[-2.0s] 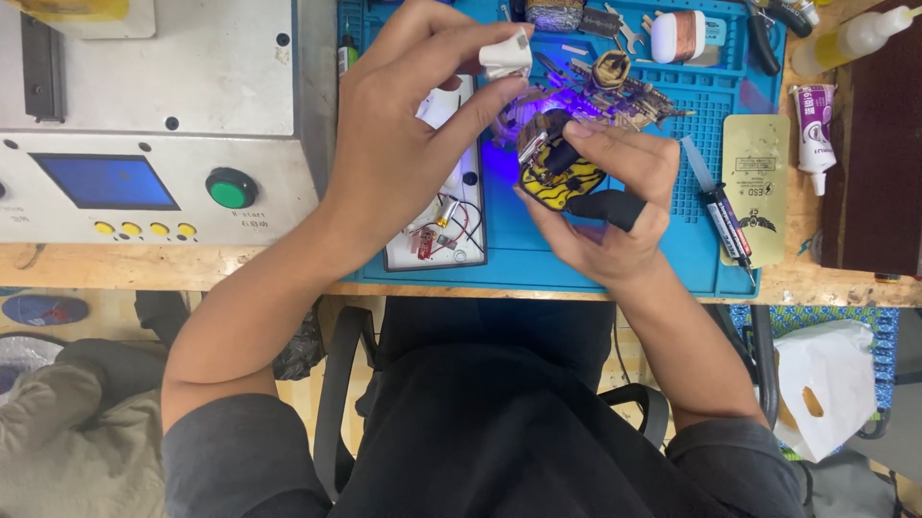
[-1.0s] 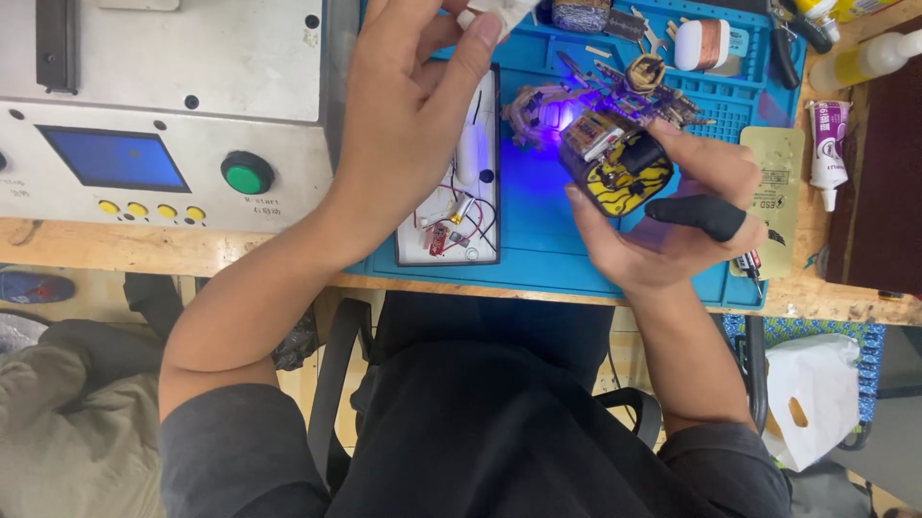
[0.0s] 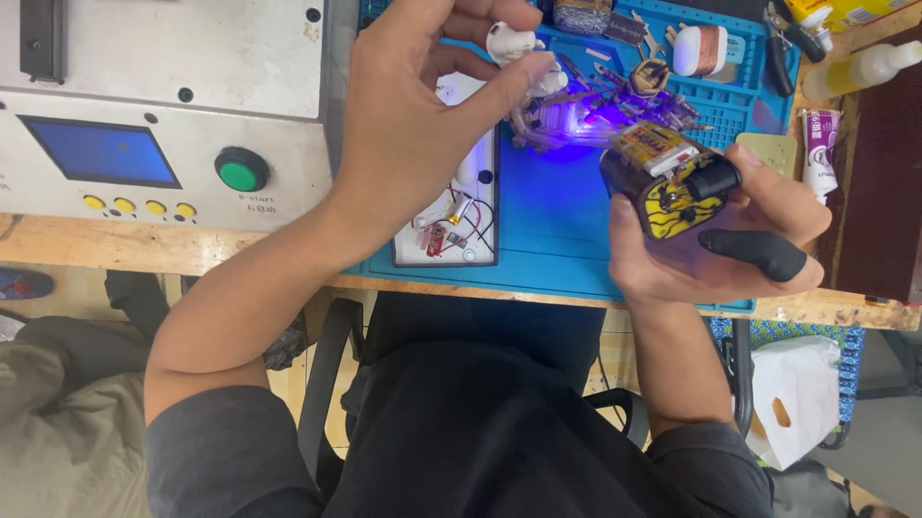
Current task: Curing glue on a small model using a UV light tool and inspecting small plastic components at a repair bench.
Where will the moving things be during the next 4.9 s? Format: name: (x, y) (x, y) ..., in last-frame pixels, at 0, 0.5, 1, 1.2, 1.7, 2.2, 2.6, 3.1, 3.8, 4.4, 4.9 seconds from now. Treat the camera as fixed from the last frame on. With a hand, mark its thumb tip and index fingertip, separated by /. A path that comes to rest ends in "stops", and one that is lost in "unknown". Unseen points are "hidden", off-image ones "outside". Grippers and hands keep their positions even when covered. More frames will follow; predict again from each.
yellow and black UV lamp: (663, 178) (610, 179) (713, 214) (731, 207) (758, 177) (736, 178) (704, 181) (570, 203) (564, 191) (569, 193) (599, 193)
white plastic earbud case insert: (524, 59) (519, 45) (514, 32) (516, 30) (528, 32) (539, 60) (545, 88) stops
left hand: (540, 59)/(527, 15) (531, 51)/(526, 1) (524, 40)/outside (525, 35)/outside (533, 34)/outside (541, 35)/outside (562, 68)/(569, 27) (563, 73)/(569, 39) (561, 72)/(566, 40) stops
right hand: (628, 195)/(772, 217) (566, 201)/(665, 176) (679, 236)/(846, 321) (708, 220)/(830, 252) (740, 188)/(854, 204) (711, 197)/(833, 202) (666, 212)/(818, 230) (546, 252)/(589, 278) (546, 238)/(566, 262) (556, 247)/(574, 259) (571, 234)/(605, 255)

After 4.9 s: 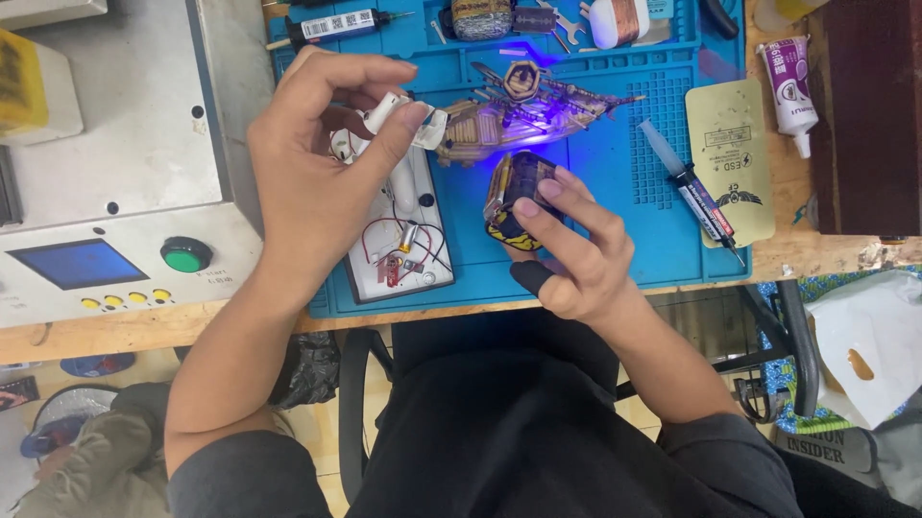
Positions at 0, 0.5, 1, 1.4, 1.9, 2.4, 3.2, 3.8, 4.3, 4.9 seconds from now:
yellow and black UV lamp: (519, 200) (599, 184) (638, 170) (619, 173) (603, 169) (584, 180) (587, 186) (613, 174) (588, 179) (639, 164)
white plastic earbud case insert: (406, 121) (408, 121) (411, 121) (411, 120) (407, 118) (405, 122) (393, 101) (398, 108) (406, 102) (389, 102)
left hand: (414, 103)/(404, 76) (416, 104)/(405, 76) (417, 102)/(409, 77) (417, 100)/(406, 76) (417, 100)/(405, 75) (406, 95)/(401, 70) (387, 85)/(372, 48) (412, 98)/outside (422, 106)/outside (413, 94)/(331, 9)
right hand: (505, 244)/(535, 261) (562, 209)/(676, 227) (602, 195)/(716, 189) (590, 193)/(702, 187) (577, 195)/(689, 184) (568, 211)/(672, 193) (570, 207)/(666, 176) (586, 196)/(687, 165) (567, 206)/(668, 160) (613, 179)/(717, 160)

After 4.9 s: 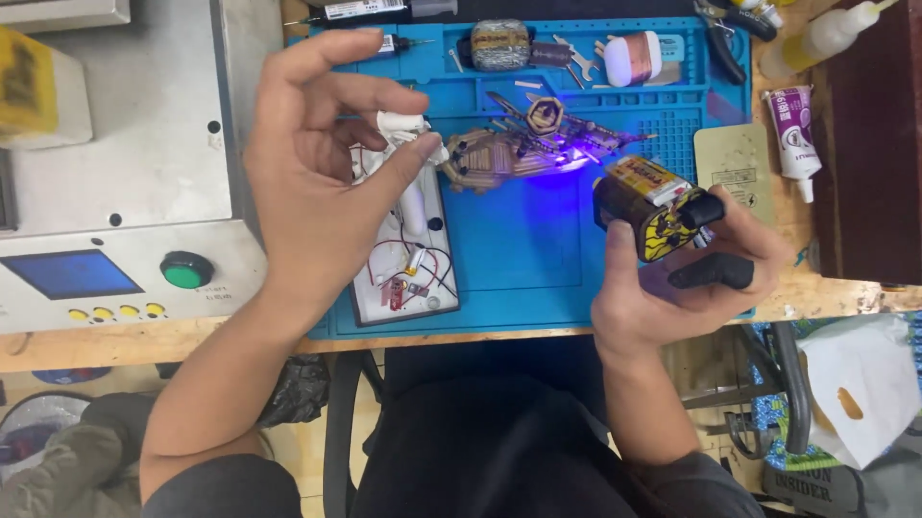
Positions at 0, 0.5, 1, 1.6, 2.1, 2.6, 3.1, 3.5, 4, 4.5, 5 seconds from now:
yellow and black UV lamp: (651, 209) (628, 210) (635, 208) (606, 212) (634, 215) (613, 213) (615, 209) (594, 215) (645, 271) (648, 262) (643, 253)
white plastic earbud case insert: (411, 137) (402, 134) (402, 128) (403, 129) (407, 135) (410, 135) (413, 129) (418, 150) (347, 189) (401, 211) (401, 211)
left hand: (433, 129)/(362, 46) (425, 122)/(365, 50) (421, 121)/(367, 53) (422, 122)/(371, 57) (423, 122)/(369, 56) (425, 122)/(374, 56) (432, 128)/(386, 68) (435, 132)/(396, 90) (377, 244)/(359, 237) (550, 505)/(548, 475) (525, 321)/(528, 314)
right hand: (625, 221)/(730, 210) (604, 231)/(707, 209) (610, 225)/(711, 209) (581, 238)/(677, 203) (615, 235)/(711, 218) (589, 237)/(686, 209) (592, 236)/(689, 207) (571, 243)/(668, 215) (623, 263)/(717, 274) (622, 267)/(719, 262) unknown

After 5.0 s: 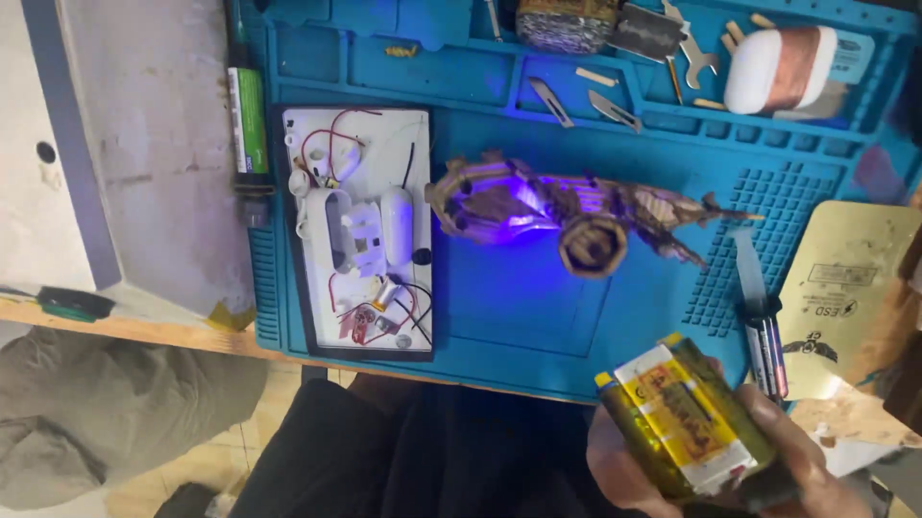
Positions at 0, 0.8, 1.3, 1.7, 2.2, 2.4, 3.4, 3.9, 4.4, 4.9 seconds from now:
yellow and black UV lamp: (651, 498) (648, 458) (612, 482) (624, 487) (647, 425) (623, 418) (616, 372) (635, 375) (628, 366) (591, 370)
white plastic earbud case insert: (363, 237) (363, 237) (363, 237) (363, 237) (363, 237) (363, 237) (363, 237) (362, 255) (348, 255) (417, 304)
left hand: (516, 302)/(521, 294) (483, 314)/(479, 283) (517, 322)/(507, 277) (519, 327)/(488, 318) outside/(366, 497) (383, 362)/(362, 258) (366, 291)/(382, 194) (362, 292)/(404, 200) (381, 310)/(353, 170) (403, 364)/(415, 247)

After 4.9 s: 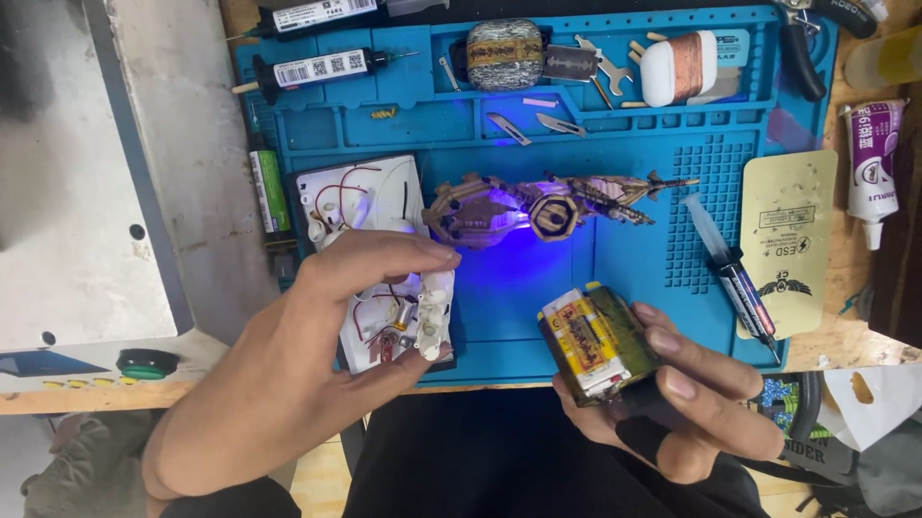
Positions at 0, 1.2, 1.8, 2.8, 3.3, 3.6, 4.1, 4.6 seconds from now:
yellow and black UV lamp: (598, 345) (582, 362) (642, 334) (583, 339) (582, 341) (561, 341) (622, 338) (588, 338)
white plastic earbud case insert: (435, 308) (434, 295) (428, 298) (430, 280) (430, 279) (425, 271) (414, 274) (407, 269)
left hand: (430, 358)/(428, 250) (428, 341)/(432, 240) (428, 337)/(429, 239) (428, 316)/(416, 208) (421, 314)/(411, 200) (426, 318)/(410, 197) (421, 312)/(408, 200) (421, 304)/(396, 196)
right hand: (560, 365)/(660, 402) (566, 396)/(668, 434) (603, 356)/(715, 395) (552, 373)/(619, 379) (541, 373)/(617, 376) (535, 366)/(594, 399) (574, 352)/(678, 381) (550, 372)/(668, 378)

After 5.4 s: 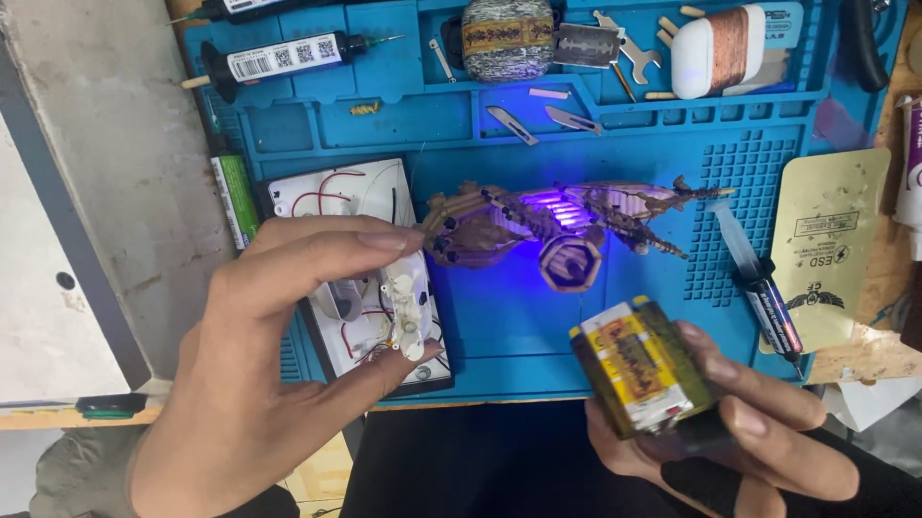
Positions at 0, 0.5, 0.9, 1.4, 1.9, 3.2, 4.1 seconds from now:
yellow and black UV lamp: (641, 368) (653, 365) (588, 376) (667, 362) (598, 373) (638, 365) (658, 363)
right hand: (586, 409)/(729, 392) (599, 385)/(745, 398) (549, 398)/(667, 419) (608, 382)/(754, 403) (557, 397)/(672, 411) (592, 386)/(707, 436) (608, 380)/(732, 438)

